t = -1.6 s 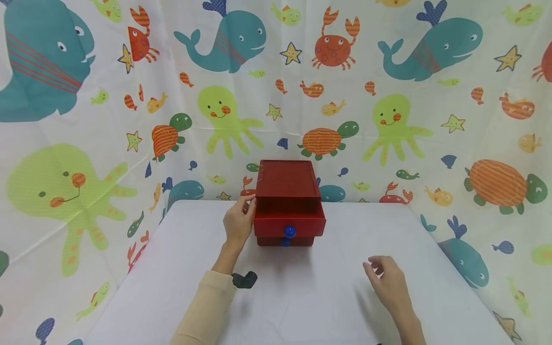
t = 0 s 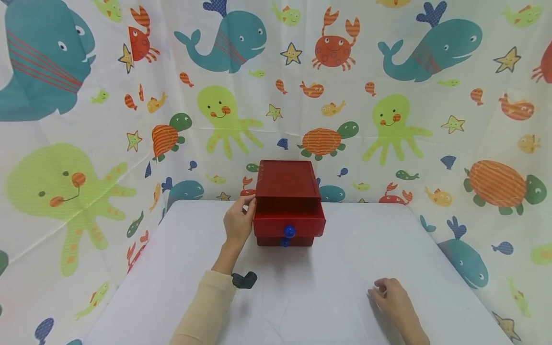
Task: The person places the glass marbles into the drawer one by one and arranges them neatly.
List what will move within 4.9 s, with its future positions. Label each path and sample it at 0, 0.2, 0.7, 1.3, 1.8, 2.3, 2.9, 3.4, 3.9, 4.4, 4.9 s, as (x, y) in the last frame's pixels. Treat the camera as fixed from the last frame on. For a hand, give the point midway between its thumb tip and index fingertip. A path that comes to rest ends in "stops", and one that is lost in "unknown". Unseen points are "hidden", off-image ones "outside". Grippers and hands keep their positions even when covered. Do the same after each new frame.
small glass marble: hidden (375, 290) (374, 290) (372, 289) (367, 275) (363, 261) (360, 248) (355, 239) (345, 226) (334, 214) (321, 209)
right hand: (370, 291) (370, 293) (371, 294) (370, 291) (365, 278) (359, 262) (356, 251) (350, 241) (340, 229) (329, 217) (316, 211)

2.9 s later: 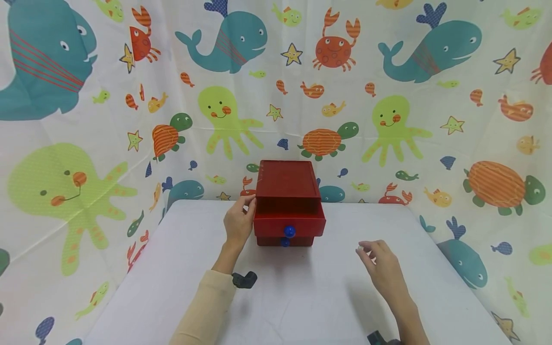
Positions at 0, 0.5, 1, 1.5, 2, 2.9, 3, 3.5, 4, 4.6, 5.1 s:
small glass marble: (360, 248) (354, 239) (345, 226) (334, 214) (321, 209) (309, 208) (309, 208) hidden hidden hidden hidden
left hand: (249, 198) (249, 198) (249, 198) (249, 198) (249, 198) (249, 198) (249, 198) (249, 198) (249, 200) (249, 202) (252, 210)
right hand: (356, 250) (350, 241) (340, 229) (330, 217) (316, 211) (304, 211) (303, 210) (303, 211) (305, 214) (309, 219) (314, 222)

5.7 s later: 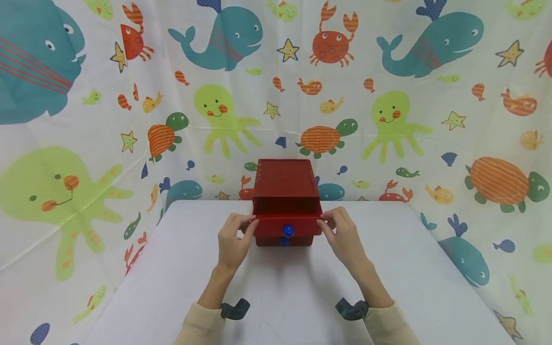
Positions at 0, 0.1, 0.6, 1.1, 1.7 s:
right hand: (315, 222) (315, 222) (313, 215) stops

